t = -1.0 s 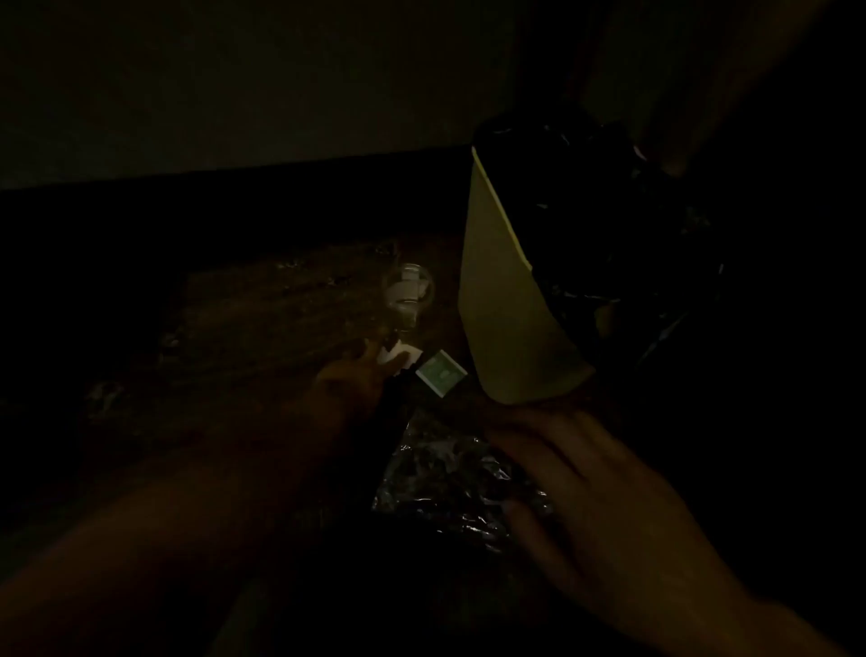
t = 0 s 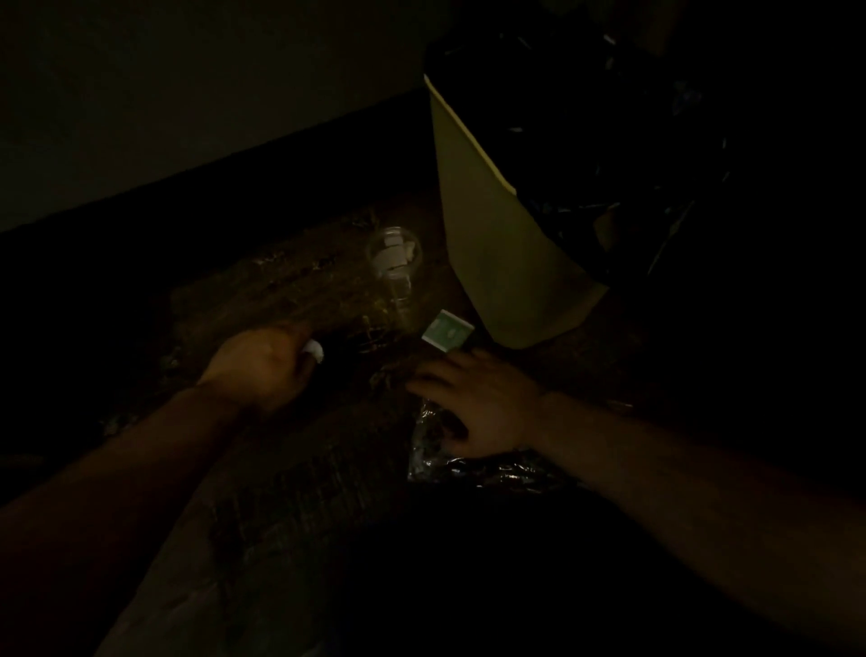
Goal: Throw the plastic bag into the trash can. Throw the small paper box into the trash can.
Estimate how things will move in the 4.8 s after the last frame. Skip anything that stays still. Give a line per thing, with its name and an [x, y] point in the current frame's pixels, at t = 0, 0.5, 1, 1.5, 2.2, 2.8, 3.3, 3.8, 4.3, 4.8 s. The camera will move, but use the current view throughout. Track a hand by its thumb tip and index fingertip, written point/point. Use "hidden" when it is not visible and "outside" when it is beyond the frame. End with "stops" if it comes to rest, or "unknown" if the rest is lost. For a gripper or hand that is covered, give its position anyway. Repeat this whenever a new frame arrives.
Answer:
clear plastic bag: [467, 458] [407, 436] outside [566, 46] [548, 179] stops
small green paper box: [448, 332] [448, 332] [448, 332] [448, 332] [448, 332] [448, 332] [436, 334] [424, 337] hidden hidden
crumpled white paper: [313, 351] [283, 253] outside outside outside hidden hidden hidden hidden hidden
left hand: [311, 356]/[317, 352] [291, 243]/[288, 280] outside outside outside [396, 53]/outside [294, 210]/[297, 137] [328, 259]/[327, 205] [410, 296]/[402, 241] [421, 264]/[412, 234]
right hand: [445, 443]/[417, 381] [376, 388]/[355, 372] outside outside [620, 32]/[640, 72] [437, 173]/[458, 191] unknown

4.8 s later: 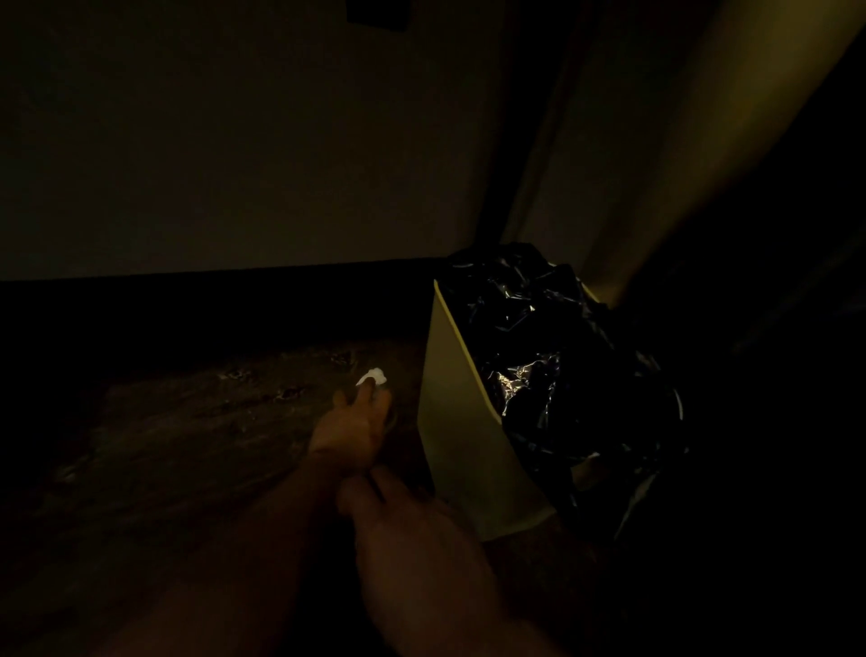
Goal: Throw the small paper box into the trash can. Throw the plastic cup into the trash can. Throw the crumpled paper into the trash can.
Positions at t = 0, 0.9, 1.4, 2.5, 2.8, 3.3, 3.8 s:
clear plastic cup: [377, 415] [350, 447] [607, 125] hidden hidden hidden hidden
crumpled white paper: [372, 378] [372, 378] [372, 378] [372, 378] [372, 378] [372, 378] [373, 396]
left hand: [389, 429]/[387, 394] [362, 475]/[351, 389] [629, 210]/outside [379, 396]/[361, 353] [390, 437]/[394, 385] [392, 422]/[379, 382] [381, 425]/[369, 388]
right hand: [366, 517]/[331, 470] [570, 365]/[549, 364] [486, 534]/[498, 522] [540, 509]/[531, 480] [534, 473]/[526, 476] [528, 459]/[513, 439] [516, 457]/[503, 430]

